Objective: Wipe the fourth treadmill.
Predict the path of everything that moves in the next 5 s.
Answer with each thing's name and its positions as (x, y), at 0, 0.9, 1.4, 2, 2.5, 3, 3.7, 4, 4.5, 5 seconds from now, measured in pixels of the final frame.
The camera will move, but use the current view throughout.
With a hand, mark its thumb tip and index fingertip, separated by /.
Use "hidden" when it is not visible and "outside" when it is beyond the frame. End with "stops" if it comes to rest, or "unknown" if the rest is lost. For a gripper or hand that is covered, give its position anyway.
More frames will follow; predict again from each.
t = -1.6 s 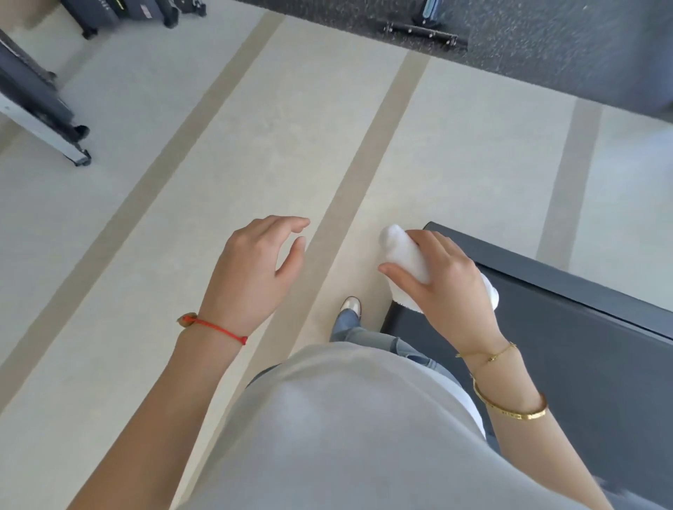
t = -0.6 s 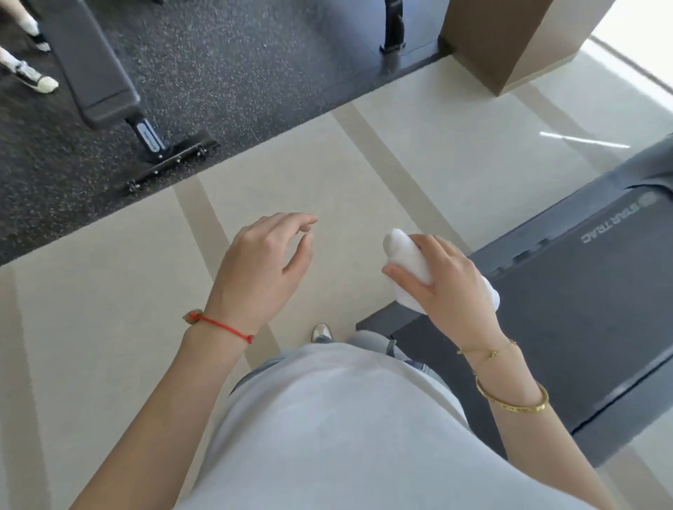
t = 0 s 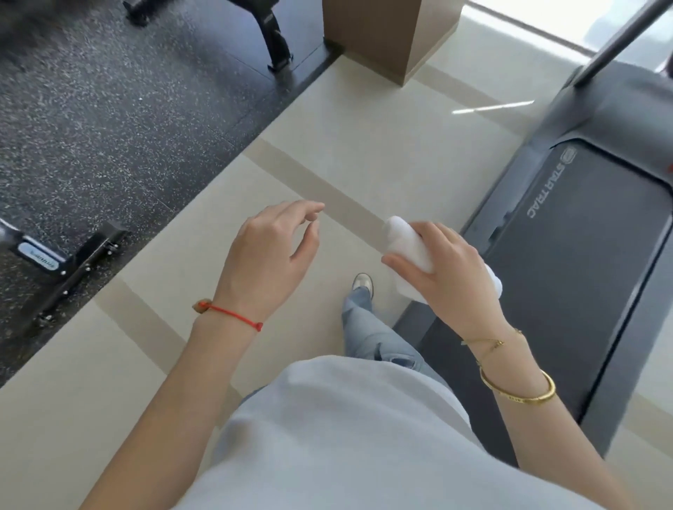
white cleaning cloth: (411, 252) outside outside outside outside outside outside outside outside outside
left hand: (309, 225)/(317, 210) outside outside outside outside outside outside outside outside outside
right hand: (386, 256)/(406, 241) outside outside outside outside outside outside outside outside outside

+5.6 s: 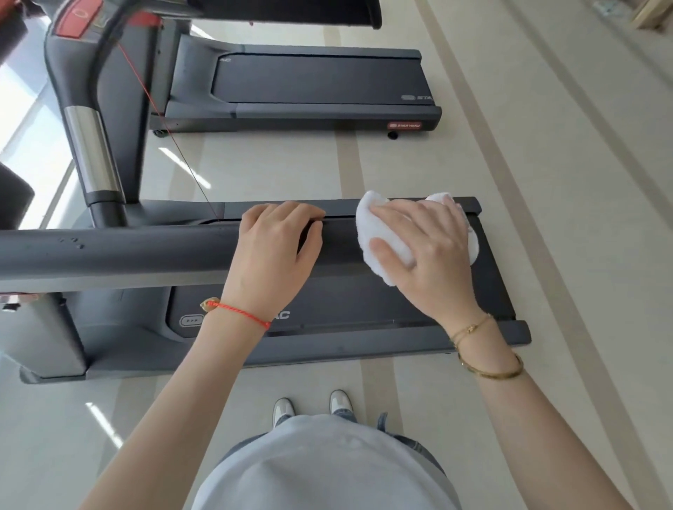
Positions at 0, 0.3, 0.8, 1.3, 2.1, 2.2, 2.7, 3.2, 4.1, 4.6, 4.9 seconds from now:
white cleaning cloth: (385, 233) (421, 230) (442, 244) (415, 244) (401, 232) (395, 233) (398, 233) (429, 237) (111, 242) (8, 244) (94, 247)
left hand: (311, 223)/(319, 219) (333, 222)/(338, 222) (335, 221)/(338, 223) (333, 223)/(337, 223) (311, 228)/(322, 223) (311, 228)/(322, 224) (312, 230)/(323, 224) (312, 230)/(320, 224) outside/(9, 220) outside outside
right hand: (378, 230)/(377, 209) (425, 210)/(413, 204) (436, 212)/(416, 223) (401, 260)/(408, 220) (381, 202)/(387, 227) (386, 212)/(381, 223) (401, 205)/(391, 216) (411, 204)/(390, 218) (86, 239)/(103, 212) outside/(4, 211) (69, 224)/(94, 214)

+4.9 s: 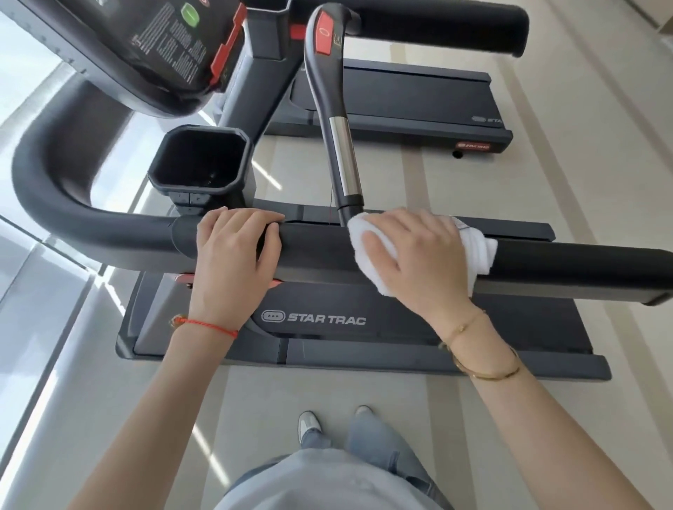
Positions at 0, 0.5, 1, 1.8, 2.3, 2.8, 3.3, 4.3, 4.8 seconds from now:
white cleaning cloth: (379, 250) (331, 247) (192, 230) (179, 234) (227, 233) (345, 244) (418, 251) (331, 246) (232, 224)
left hand: (267, 224)/(277, 222) (246, 219)/(256, 210) (117, 205)/(132, 207) (106, 205)/(128, 221) (150, 209)/(164, 211) (275, 215)/(282, 214) (364, 225)/(368, 229) (298, 223)/(304, 221) (137, 166)/(154, 159)
right hand: (375, 229)/(370, 220) (327, 258)/(324, 215) (171, 221)/(207, 208) (175, 226)/(189, 203) (220, 223)/(235, 207) (350, 228)/(349, 219) (416, 216)/(426, 243) (325, 240)/(333, 216) (226, 192)/(245, 217)

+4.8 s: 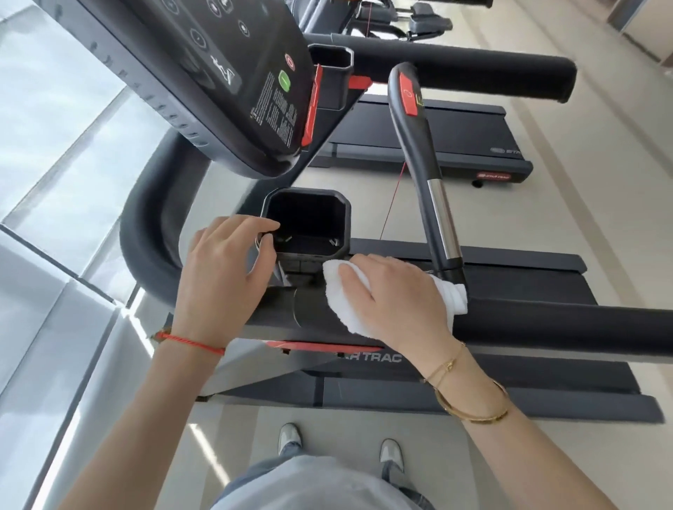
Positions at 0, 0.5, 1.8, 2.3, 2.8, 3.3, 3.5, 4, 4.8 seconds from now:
white cleaning cloth: (349, 294) (356, 221) (304, 207) (340, 223) (344, 231) (314, 256) (294, 256) (313, 262) (333, 240)
left hand: (260, 239)/(271, 230) (262, 217)/(261, 196) (265, 216)/(264, 198) (266, 215)/(265, 199) (266, 218)/(267, 201) (259, 207)/(269, 200) (258, 208)/(269, 201) (260, 208)/(268, 199) (259, 217)/(265, 201)
right hand: (348, 264)/(356, 284) (354, 184)/(347, 198) (288, 193)/(282, 184) (327, 214)/(334, 183) (331, 215)/(344, 196) (298, 259)/(309, 259) (270, 257)/(299, 260) (283, 243)/(320, 261) (330, 219)/(318, 225)

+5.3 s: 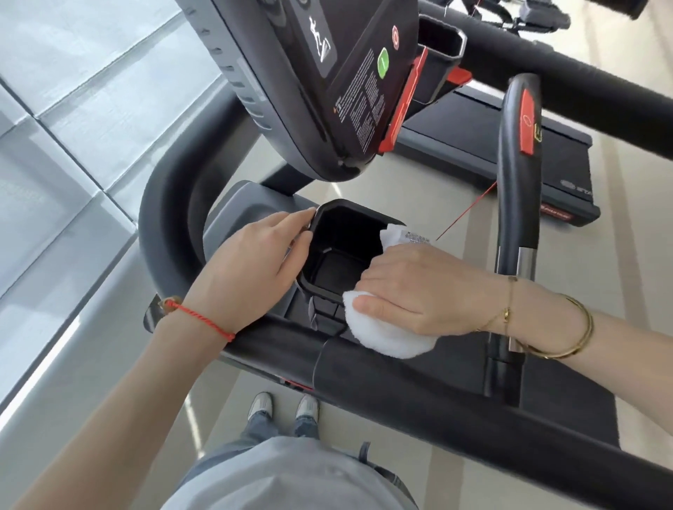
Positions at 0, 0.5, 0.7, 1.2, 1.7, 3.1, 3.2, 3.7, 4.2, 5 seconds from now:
white cleaning cloth: (387, 324) (387, 281) (389, 273) (396, 264) (365, 231) (387, 244) (387, 246) (360, 309) (326, 278) (301, 264)
left hand: (308, 232)/(318, 206) (311, 229)/(321, 206) (312, 231)/(320, 208) (311, 233)/(319, 207) (315, 232)/(323, 208) (311, 232)/(320, 208) (312, 233)/(321, 210) (304, 229)/(319, 208) (272, 225)/(294, 210) (279, 230)/(302, 206)
right hand: (352, 291)/(385, 304) (386, 301)/(377, 257) (384, 278)/(410, 222) (385, 246)/(396, 243) (368, 232)/(360, 197) (381, 237)/(400, 205) (386, 239)/(401, 204) (374, 318)/(353, 267) (285, 250)/(312, 275) (292, 245)/(314, 255)

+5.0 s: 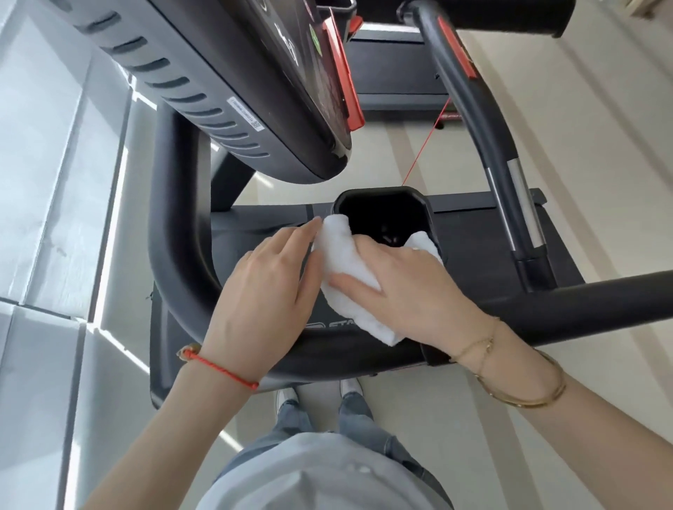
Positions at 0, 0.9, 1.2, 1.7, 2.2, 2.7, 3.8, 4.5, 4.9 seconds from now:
white cleaning cloth: (349, 271) (389, 219) (374, 210) (364, 213) (381, 213) (403, 217) (409, 273) (388, 279) (419, 250)
left hand: (317, 252)/(318, 219) (355, 237)/(331, 196) (352, 240)/(329, 202) (348, 232)/(333, 205) (352, 233)/(336, 206) (355, 233)/(336, 207) (338, 245)/(332, 221) (337, 257)/(335, 231) (354, 238)/(333, 199)
right hand: (338, 260)/(349, 258) (400, 233)/(380, 185) (371, 202)/(346, 182) (363, 208)/(343, 184) (377, 203)/(363, 185) (399, 204)/(387, 173) (426, 278)/(390, 250) (377, 275)/(411, 282) (425, 228)/(422, 188)

